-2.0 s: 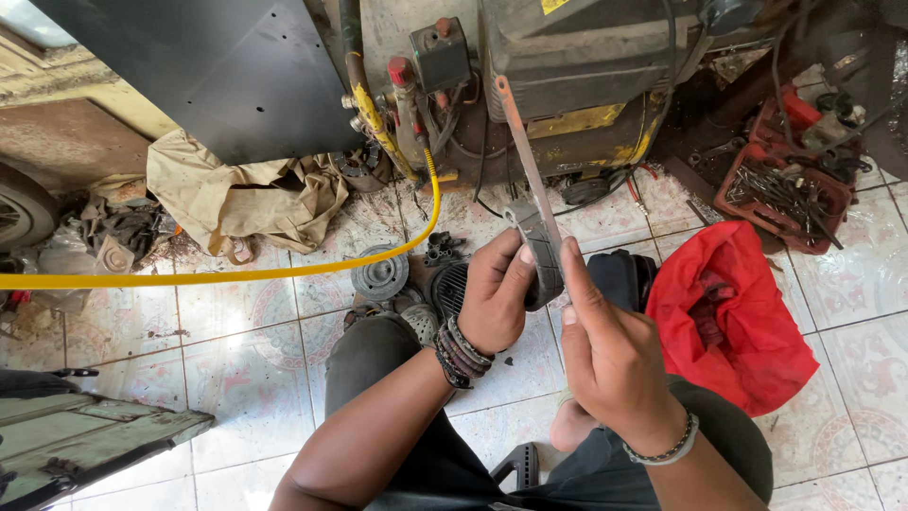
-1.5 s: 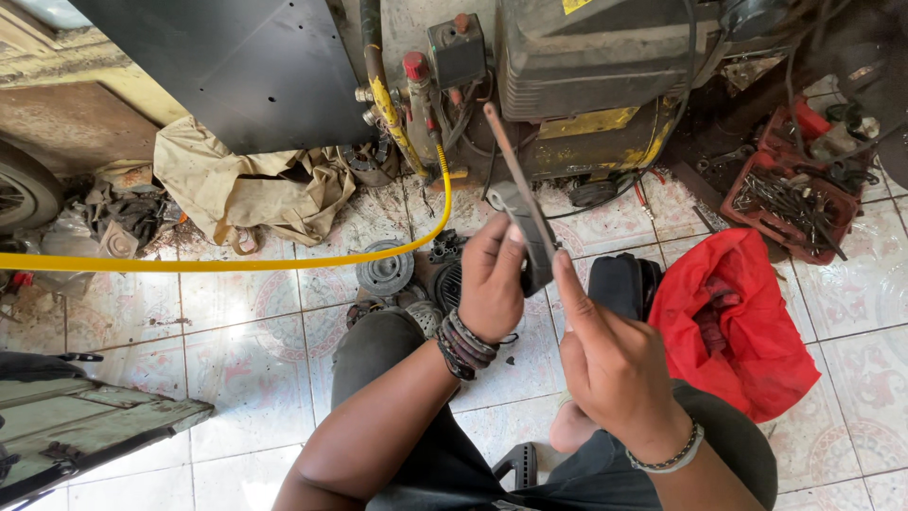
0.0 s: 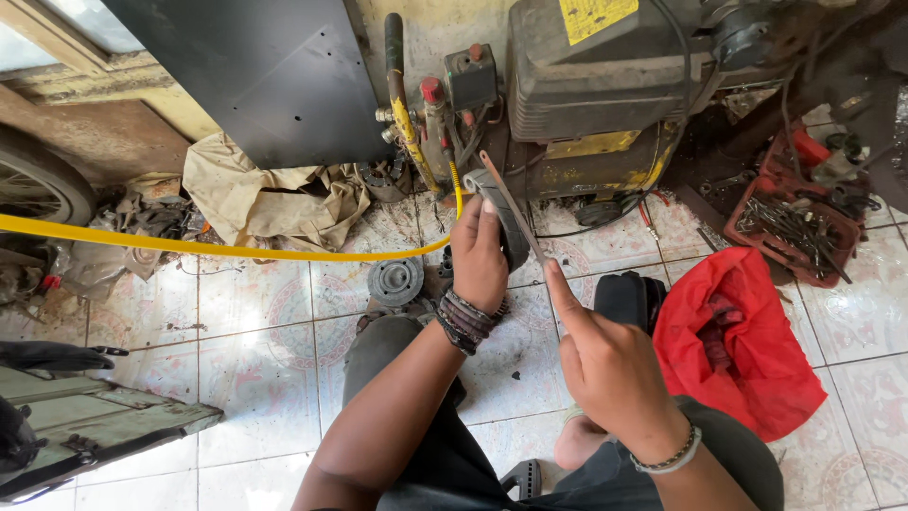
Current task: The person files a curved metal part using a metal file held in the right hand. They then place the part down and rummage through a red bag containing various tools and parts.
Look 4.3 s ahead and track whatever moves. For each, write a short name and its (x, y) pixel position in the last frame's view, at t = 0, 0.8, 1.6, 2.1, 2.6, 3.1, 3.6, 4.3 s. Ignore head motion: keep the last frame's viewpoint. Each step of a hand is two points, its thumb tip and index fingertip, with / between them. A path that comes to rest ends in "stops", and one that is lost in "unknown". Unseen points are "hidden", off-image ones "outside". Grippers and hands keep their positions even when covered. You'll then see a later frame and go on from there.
curved grey metal clutch shoe: (504, 220) (522, 231) (536, 231) (534, 237) (525, 233) (515, 227) (504, 221) (514, 229)
thin flat metal file (hacksaw blade) with orange tip: (514, 209) (517, 191) (533, 188) (525, 178) (517, 174) (511, 188) (510, 201) (512, 187)
left hand: (474, 208)/(499, 211) (499, 212)/(518, 237) (531, 221)/(536, 243) (518, 225)/(530, 251) (508, 220)/(521, 247) (499, 210)/(514, 236) (482, 206)/(500, 231) (502, 215)/(514, 236)
right hand: (577, 333)/(548, 265) (576, 310)/(546, 244) (582, 300)/(561, 242) (572, 289)/(547, 226) (563, 285)/(540, 223) (567, 303)/(539, 240) (565, 318)/(538, 253) (566, 302)/(541, 238)

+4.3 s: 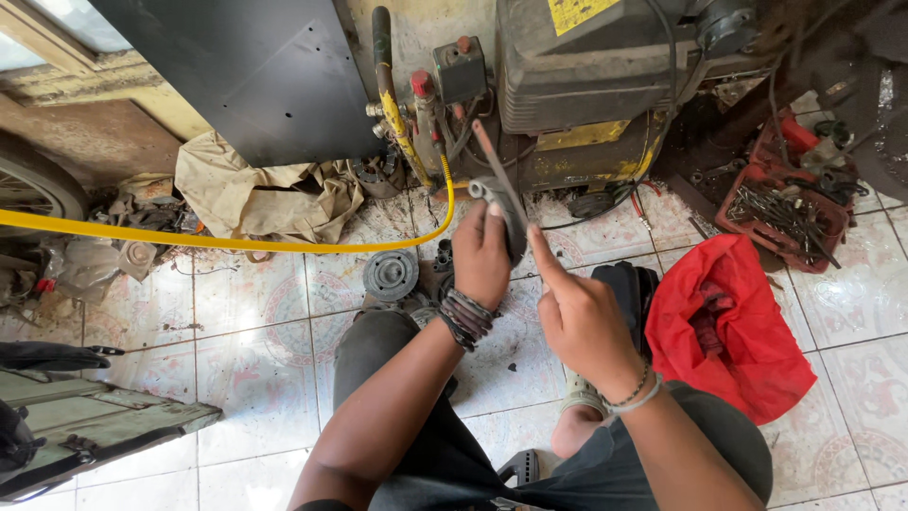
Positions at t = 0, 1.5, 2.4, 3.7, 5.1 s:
curved grey metal clutch shoe: (506, 219) (506, 214) (532, 227) (540, 229) (514, 214)
thin flat metal file (hacksaw blade) with orange tip: (502, 176) (504, 176) (525, 165) (531, 161) (510, 162)
left hand: (494, 205)/(507, 225) (486, 200)/(500, 226) (519, 217)/(523, 242) (528, 219)/(534, 247) (499, 198)/(520, 221)
right hand: (558, 289)/(532, 226) (557, 285)/(531, 224) (560, 272)/(543, 207) (569, 263)/(549, 202) (555, 283)/(532, 215)

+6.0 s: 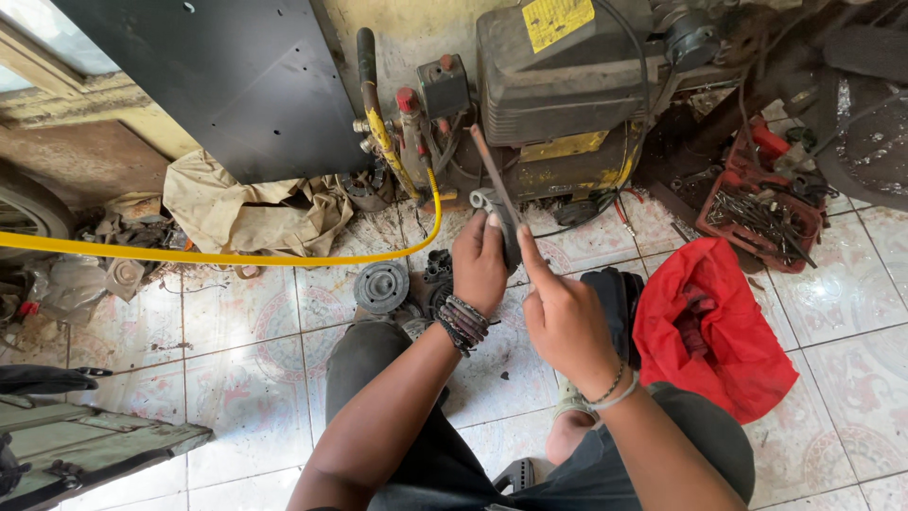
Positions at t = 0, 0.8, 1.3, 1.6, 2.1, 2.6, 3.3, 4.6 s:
curved grey metal clutch shoe: (504, 229) (505, 229) (501, 225) (513, 232) (490, 221) (475, 219) (497, 230) (530, 268)
thin flat metal file (hacksaw blade) with orange tip: (497, 179) (499, 181) (502, 193) (504, 178) (494, 196) (478, 197) (492, 180) (639, 161)
left hand: (487, 217)/(500, 241) (498, 220)/(508, 232) (489, 215)/(499, 232) (500, 219)/(511, 248) (468, 210)/(486, 234) (453, 207)/(476, 222) (485, 218)/(497, 240) (512, 258)/(534, 246)
right hand: (542, 293)/(520, 228) (546, 291)/(521, 229) (552, 303)/(528, 242) (555, 289)/(530, 225) (552, 309)/(525, 247) (535, 308)/(508, 246) (539, 290)/(516, 229) (628, 270)/(647, 207)

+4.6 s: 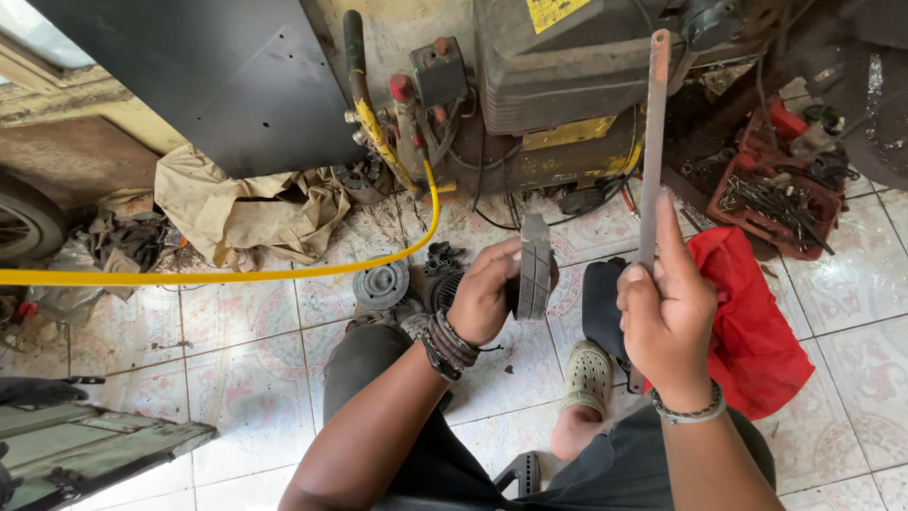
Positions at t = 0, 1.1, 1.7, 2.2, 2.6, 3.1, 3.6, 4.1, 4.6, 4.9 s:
curved grey metal clutch shoe: (533, 267) (526, 266) (521, 263) (521, 261) (520, 261) (522, 261) (524, 265) (517, 265) (515, 260) (514, 258)
thin flat metal file (hacksaw blade) with orange tip: (653, 153) (607, 167) (593, 174) (579, 178) (574, 181) (567, 183) (559, 186) (558, 187) (554, 190) (550, 191)
left hand: (514, 257)/(538, 244) (514, 253)/(539, 242) (513, 246)/(532, 247) (510, 242)/(529, 244) (506, 243)/(521, 247) (507, 246)/(523, 239) (506, 250)/(527, 243) (514, 246)/(531, 257) (502, 241)/(515, 241) (503, 240)/(513, 240)
right hand: (640, 273)/(661, 204) (613, 283)/(627, 220) (603, 286)/(613, 221) (600, 288)/(609, 223) (596, 290)/(606, 225) (590, 292)/(599, 226) (586, 294)/(588, 229) (584, 295)/(586, 232) (584, 295)/(583, 235) (580, 297)/(578, 236)

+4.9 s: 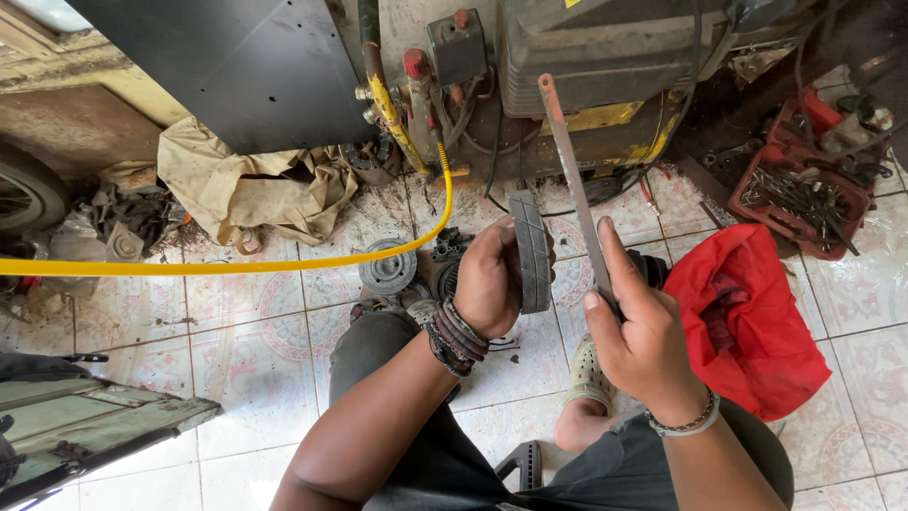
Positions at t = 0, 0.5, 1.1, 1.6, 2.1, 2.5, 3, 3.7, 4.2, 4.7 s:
curved grey metal clutch shoe: (531, 251) (530, 252) (499, 225) (482, 214) (545, 244) (491, 218) (474, 205) (518, 217) (534, 222) (511, 215)
thin flat metal file (hacksaw blade) with orange tip: (575, 182) (565, 188) (506, 198) (499, 207) (534, 176) (500, 199) (490, 200) (518, 175) (534, 168) (522, 183)
left hand: (519, 232)/(530, 232) (519, 234)/(535, 231) (475, 207)/(491, 195) (461, 196)/(468, 182) (540, 237)/(548, 243) (473, 203)/(486, 192) (475, 201)/(492, 210) (511, 216)/(522, 215) (530, 227)/(540, 228) (493, 206)/(506, 227)
right hand: (600, 296)/(603, 232) (597, 297)/(594, 228) (578, 322)/(541, 258) (577, 329)/(540, 264) (590, 300)/(561, 229) (566, 319)/(533, 254) (563, 314)/(528, 253) (580, 299)/(553, 235) (589, 297)/(566, 229) (580, 309)/(552, 242)

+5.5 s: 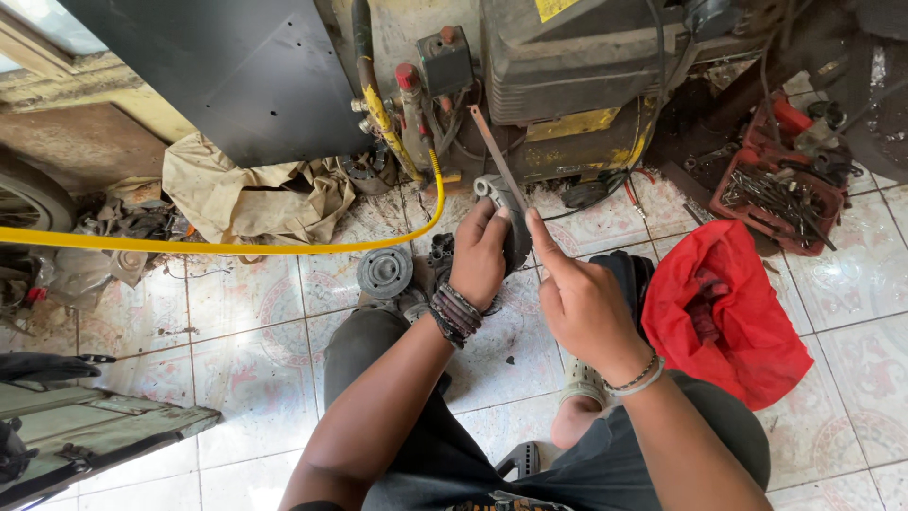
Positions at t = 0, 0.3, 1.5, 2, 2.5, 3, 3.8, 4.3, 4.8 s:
curved grey metal clutch shoe: (511, 220) (507, 220) (509, 218) (541, 235) (514, 223) (457, 194) (496, 207) (517, 214) (539, 232)
thin flat metal file (hacksaw blade) with orange tip: (502, 166) (497, 163) (501, 166) (525, 150) (506, 163) (474, 194) (496, 171) (512, 163) (528, 157)
left hand: (490, 209)/(503, 219) (493, 208)/(504, 203) (505, 215)/(511, 222) (536, 237)/(536, 257) (500, 206)/(512, 221) (430, 192)/(434, 176) (490, 197)/(505, 192) (512, 213)/(517, 221) (540, 234)/(539, 246)
right hand: (556, 276)/(527, 213) (547, 278)/(521, 218) (561, 282)/(532, 219) (574, 263)/(549, 199) (555, 276)/(531, 212) (540, 298)/(511, 239) (553, 286)/(529, 226) (566, 280)/(541, 217) (573, 269)/(552, 205)

